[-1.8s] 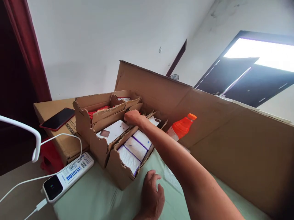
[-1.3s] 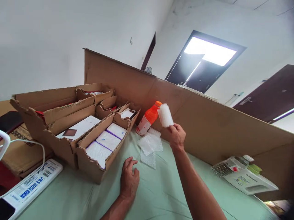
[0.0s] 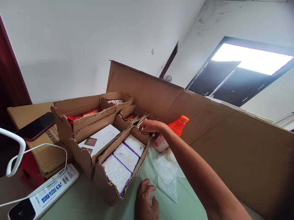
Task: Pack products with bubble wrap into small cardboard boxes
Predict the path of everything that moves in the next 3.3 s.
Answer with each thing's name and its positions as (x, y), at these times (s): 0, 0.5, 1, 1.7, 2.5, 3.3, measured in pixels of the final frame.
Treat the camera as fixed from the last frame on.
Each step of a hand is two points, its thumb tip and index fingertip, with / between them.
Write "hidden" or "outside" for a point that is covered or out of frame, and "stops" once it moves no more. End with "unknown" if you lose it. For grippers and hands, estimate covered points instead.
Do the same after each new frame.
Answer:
bubble wrap piece: hidden hidden hidden (163, 156) (163, 166) (159, 168)
right hand: (141, 131)/(141, 131) (135, 132)/(136, 129) unknown

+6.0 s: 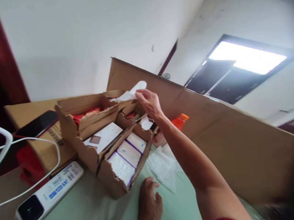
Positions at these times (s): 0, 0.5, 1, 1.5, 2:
bubble wrap piece: (134, 91) (192, 142) (180, 145) (172, 148) (170, 150)
right hand: (137, 96)/(136, 96) (200, 149)/(193, 144) unknown

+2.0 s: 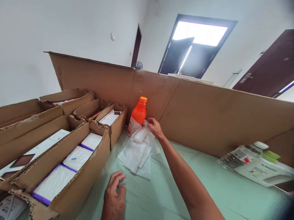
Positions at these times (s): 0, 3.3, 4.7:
bubble wrap sheet: hidden outside (145, 129)
right hand: (144, 122)/(145, 119) (21, 117)/(25, 114) (145, 128)/(145, 126)

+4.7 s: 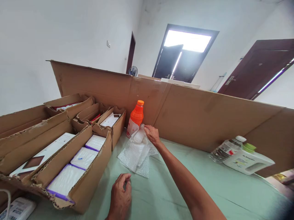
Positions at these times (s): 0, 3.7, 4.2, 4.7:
cardboard box of purple-edged tissue packs: (78, 170) (176, 196) (177, 197) (164, 191)
bubble wrap sheet: (143, 130) (148, 132) (171, 129) (225, 193)
left hand: (128, 181)/(132, 178) (143, 201)/(135, 186) (136, 186)/(132, 179) (149, 211)/(137, 191)
right hand: (143, 129)/(142, 128) (180, 155)/(176, 154) (174, 139)/(171, 135) outside

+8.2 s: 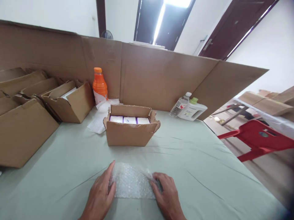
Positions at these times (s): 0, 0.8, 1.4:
bubble wrap sheet: (133, 182) (132, 115) (132, 121)
left hand: (111, 181)/(114, 164) (112, 115)/(118, 113) (129, 116)/(121, 122)
right hand: (153, 181)/(151, 178) (153, 117)/(148, 120) (147, 117)/(147, 122)

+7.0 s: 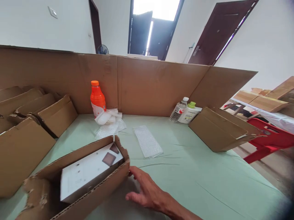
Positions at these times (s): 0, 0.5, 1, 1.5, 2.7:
bubble wrap sheet: (147, 141) (147, 141) (163, 149) (146, 213) (132, 219)
right hand: (127, 203)/(125, 171) (157, 157)/(150, 146) (169, 162)/(163, 161) outside outside/(137, 214)

